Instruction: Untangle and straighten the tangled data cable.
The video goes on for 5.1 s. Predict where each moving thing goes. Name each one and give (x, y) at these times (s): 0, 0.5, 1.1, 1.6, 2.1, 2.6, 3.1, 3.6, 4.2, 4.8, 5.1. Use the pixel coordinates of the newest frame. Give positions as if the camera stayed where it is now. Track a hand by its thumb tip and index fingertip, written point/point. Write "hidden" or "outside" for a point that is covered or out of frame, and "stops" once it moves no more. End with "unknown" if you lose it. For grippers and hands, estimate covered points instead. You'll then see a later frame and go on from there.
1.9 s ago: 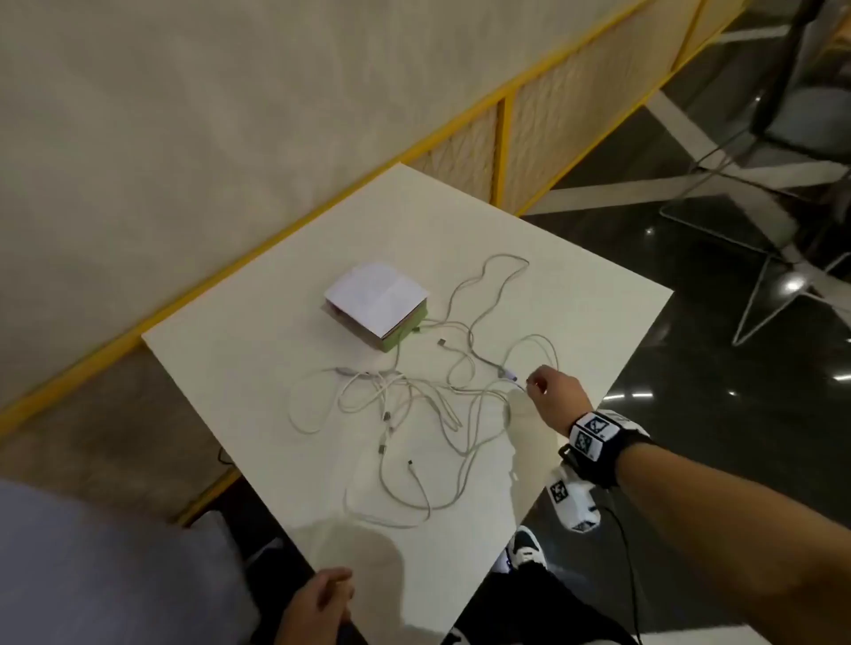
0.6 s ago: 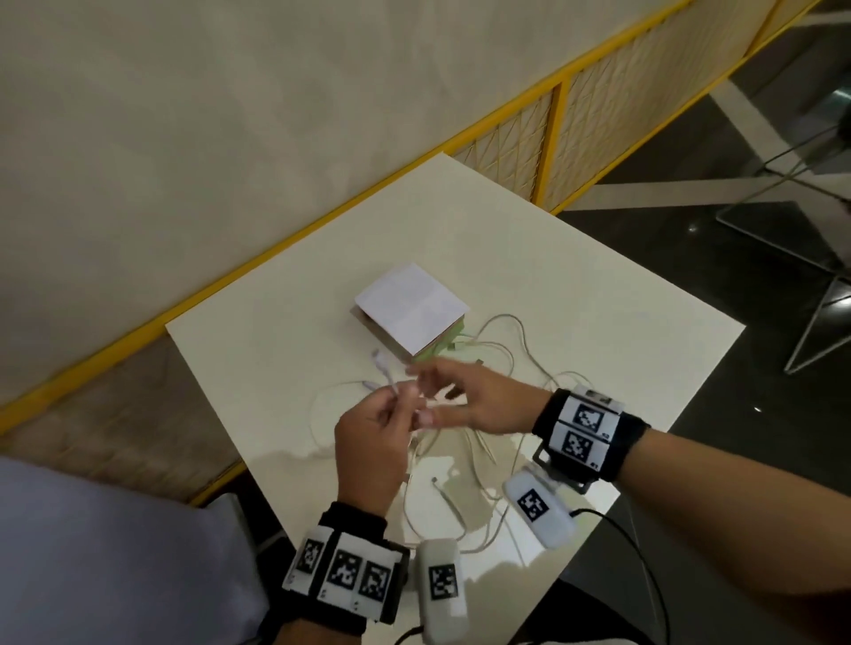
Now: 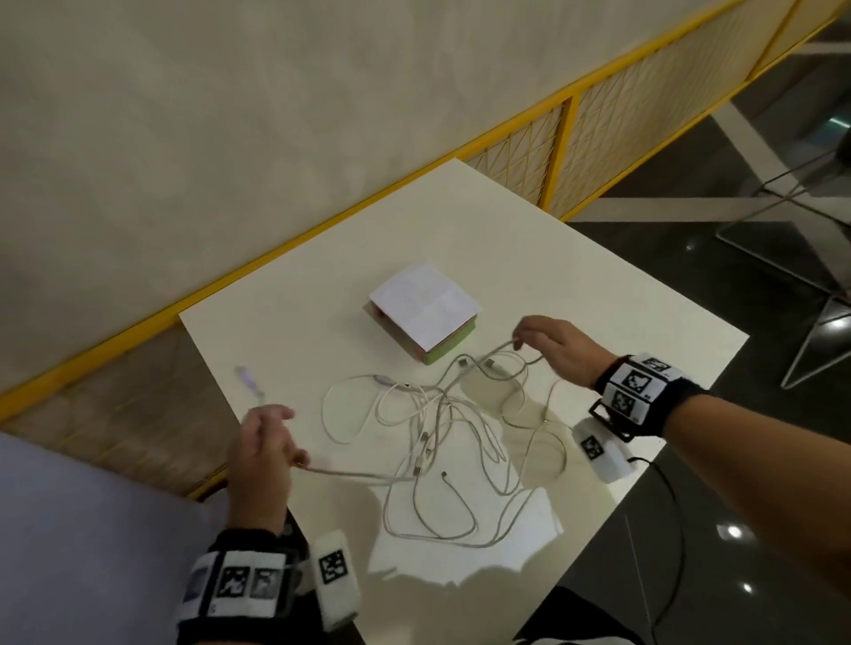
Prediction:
bunch of white data cables: (439, 419) (447, 434) (465, 410) (471, 414) (469, 412) (458, 417) (428, 435) (438, 421) (429, 429) (444, 416) (443, 428)
left hand: (276, 405)/(295, 419) (415, 377)/(425, 407) (300, 373)/(322, 399) (287, 426)/(311, 423) (318, 457)/(324, 437) (375, 396)/(406, 407) (323, 398)/(349, 420) (199, 416)/(227, 445) (380, 375)/(407, 392) (348, 422)/(365, 424) (257, 451)/(274, 487)
right hand: (522, 334)/(517, 351) (426, 372)/(423, 358) (561, 301)/(578, 316) (605, 317)/(608, 323) (582, 394)/(580, 375) (515, 334)/(496, 341) (449, 443)/(470, 450) (509, 392)/(523, 410) (427, 423)/(437, 425) (547, 353)/(561, 365) (610, 353)/(591, 333)

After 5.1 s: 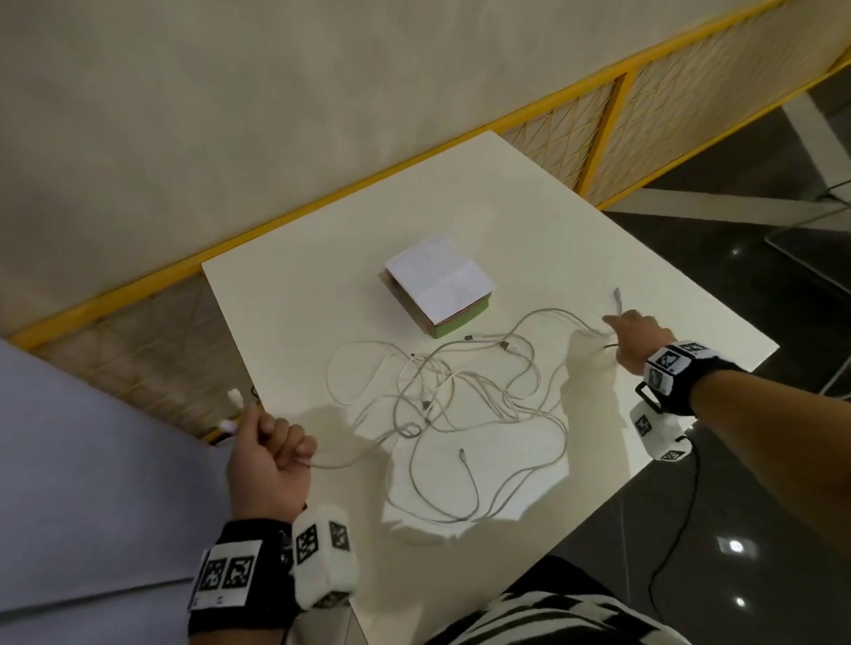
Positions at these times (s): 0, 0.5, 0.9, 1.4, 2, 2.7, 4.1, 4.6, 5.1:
bunch of white data cables: (439, 399) (422, 416) (406, 421) (413, 420) (394, 428) (429, 404) (462, 393) (458, 381) (460, 380)
left hand: (255, 397)/(267, 433) (215, 427)/(218, 474) (192, 442)/(184, 492) (186, 425)/(178, 473) (272, 381)/(295, 398) (231, 353)/(270, 370) (165, 514)/(155, 535) (183, 501)/(176, 528) (205, 450)/(199, 468)
right hand: (623, 346)/(607, 324) (470, 454)/(491, 447) (480, 474)/(482, 455) (482, 502)/(491, 496) (440, 383)/(443, 392) (485, 410)/(523, 414) (630, 294)/(640, 296) (636, 241)/(645, 272) (606, 290)/(624, 286)

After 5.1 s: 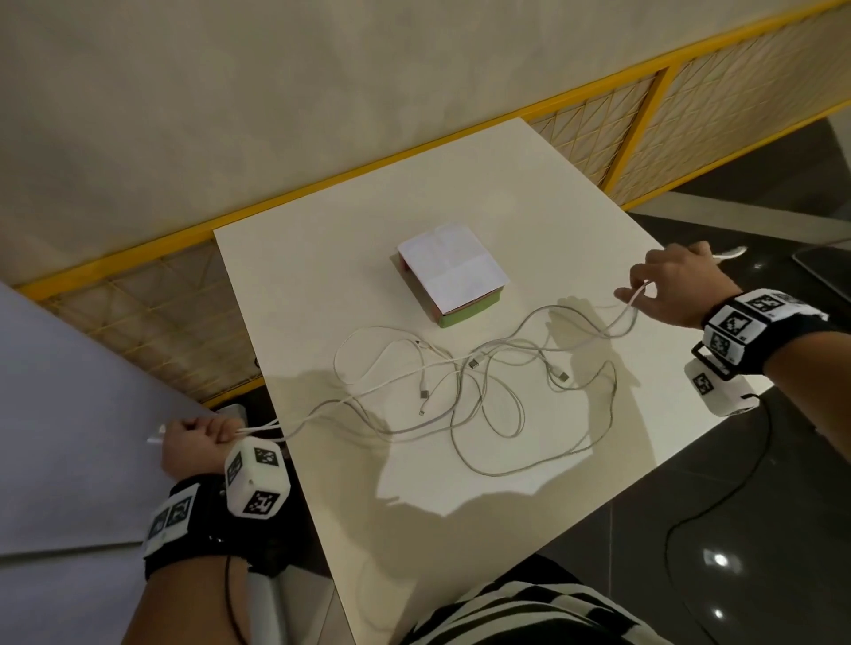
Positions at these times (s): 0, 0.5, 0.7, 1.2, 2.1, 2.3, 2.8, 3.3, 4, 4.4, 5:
bunch of white data cables: (463, 372) (462, 380) (453, 382) (442, 381) (452, 383) (452, 389) (457, 391) (465, 379) (426, 378) (426, 380) (466, 375)
left hand: (201, 417)/(194, 435) (193, 401)/(205, 422) (189, 389)/(188, 421) (180, 403)/(167, 453) (188, 395)/(173, 445) (175, 407)/(173, 442) (183, 368)/(182, 414) (216, 327)/(216, 375) (354, 319)/(352, 342) (354, 322)/(352, 353) (207, 346)/(216, 390)
right hand: (622, 294)/(642, 291) (633, 373)/(621, 360) (582, 364)/(556, 324) (475, 376)/(476, 369) (502, 396)/(500, 396) (497, 430)/(500, 430) (510, 410)/(517, 416) (537, 326)/(537, 326) (446, 381)/(442, 390) (457, 404)/(455, 413) (547, 357)/(574, 372)

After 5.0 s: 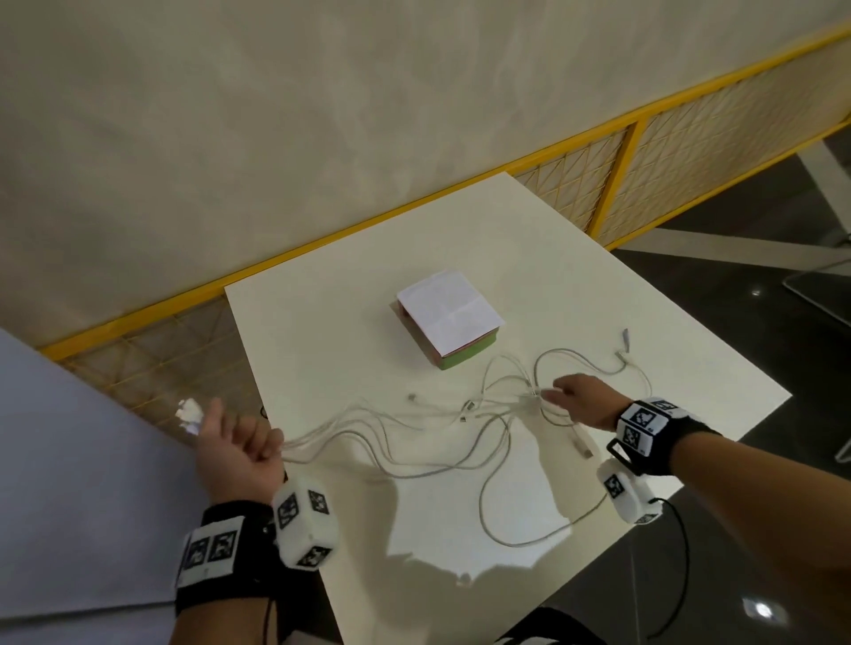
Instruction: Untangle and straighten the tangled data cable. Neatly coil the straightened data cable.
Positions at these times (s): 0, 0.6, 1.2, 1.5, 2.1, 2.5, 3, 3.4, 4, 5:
bunch of white data cables: (465, 415) (430, 420) (474, 410) (478, 408) (472, 413) (471, 425) (423, 441) (420, 455) (471, 415) (409, 445)
left hand: (220, 398)/(229, 440) (378, 372)/(394, 395) (292, 392)/(318, 399) (211, 417)/(202, 448) (201, 455)/(196, 475) (201, 421)/(204, 440) (260, 375)/(270, 405) (332, 362)/(353, 373) (347, 376)/(370, 409) (365, 387)/(349, 420)
right hand: (544, 394)/(570, 408) (431, 426)/(439, 432) (590, 363)/(605, 374) (655, 329)/(653, 333) (505, 424)/(511, 421) (513, 439)/(519, 453) (461, 371)/(457, 388) (358, 409)/(343, 401) (366, 437)/(379, 438) (365, 389)/(340, 358)

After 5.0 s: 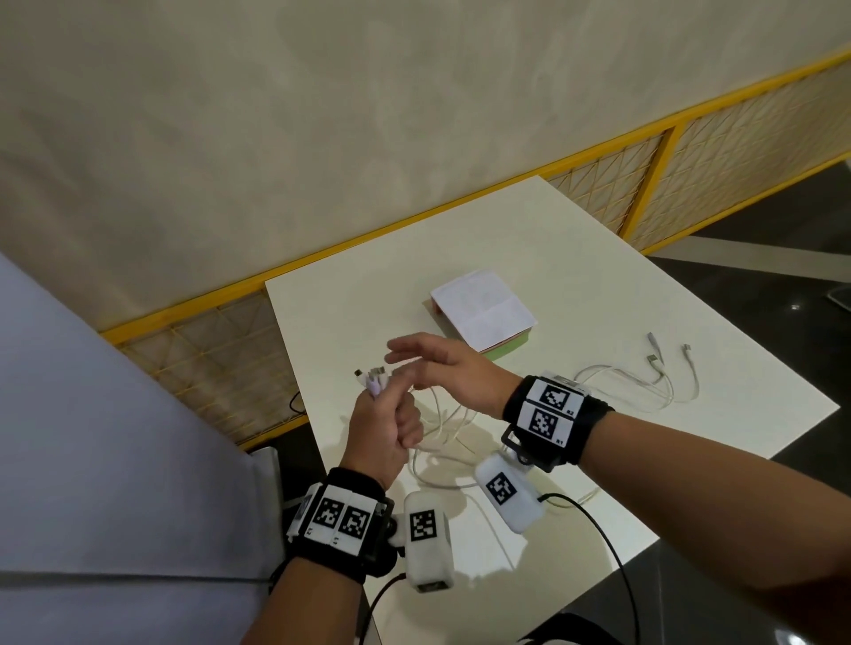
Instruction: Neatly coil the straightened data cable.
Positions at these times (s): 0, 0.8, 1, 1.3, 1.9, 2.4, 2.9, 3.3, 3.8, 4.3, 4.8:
bunch of white data cables: (452, 432) (422, 424) (417, 424) (423, 407) (437, 400) (450, 415) (467, 391) (466, 403) (475, 395) (451, 389) (430, 381)
left hand: (409, 375)/(396, 404) (249, 387)/(261, 419) (246, 409)/(288, 417) (295, 424)/(325, 439) (427, 376)/(455, 387) (361, 382)/(357, 394) (348, 371)/(407, 377) (449, 366)/(468, 390) (373, 354)/(371, 373) (348, 349)/(362, 362) (388, 393)/(423, 415)
right hand: (411, 377)/(387, 347) (425, 429)/(469, 441) (425, 426)/(467, 443) (428, 408)/(468, 424) (428, 395)/(447, 415) (449, 426)/(495, 436) (472, 399)/(515, 420) (459, 409)/(472, 415) (549, 403)/(583, 420) (555, 390)/(590, 413) (540, 371)/(562, 393)

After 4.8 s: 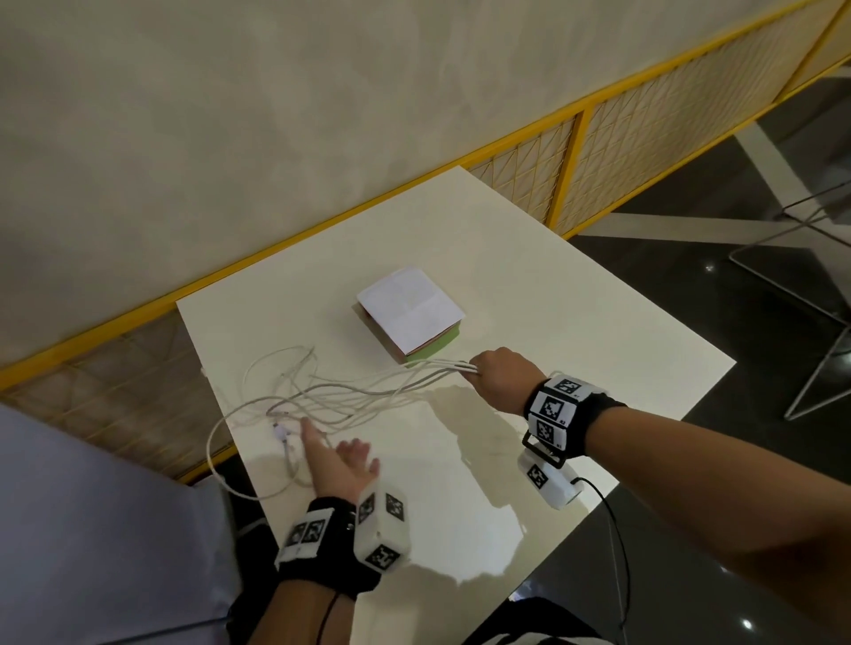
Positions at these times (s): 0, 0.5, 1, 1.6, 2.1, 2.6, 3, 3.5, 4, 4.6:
bunch of white data cables: (352, 392) (329, 389) (373, 407) (337, 411) (315, 412) (371, 402) (417, 389) (394, 419) (393, 406) (412, 396)
left hand: (309, 410)/(351, 427) (382, 369)/(399, 387) (323, 383)/(319, 391) (340, 384)/(341, 400) (353, 370)/(362, 399) (345, 366)/(344, 395) (283, 377)/(277, 399) (311, 384)/(301, 407) (322, 369)/(315, 401) (270, 380)/(261, 408)
right hand: (462, 367)/(486, 386) (416, 404)/(425, 402) (463, 410)/(499, 425) (495, 420)/(498, 397) (414, 447)/(393, 379) (409, 417)/(428, 390) (528, 365)/(550, 374) (486, 422)/(480, 330) (399, 412)/(425, 416) (500, 394)/(516, 387)

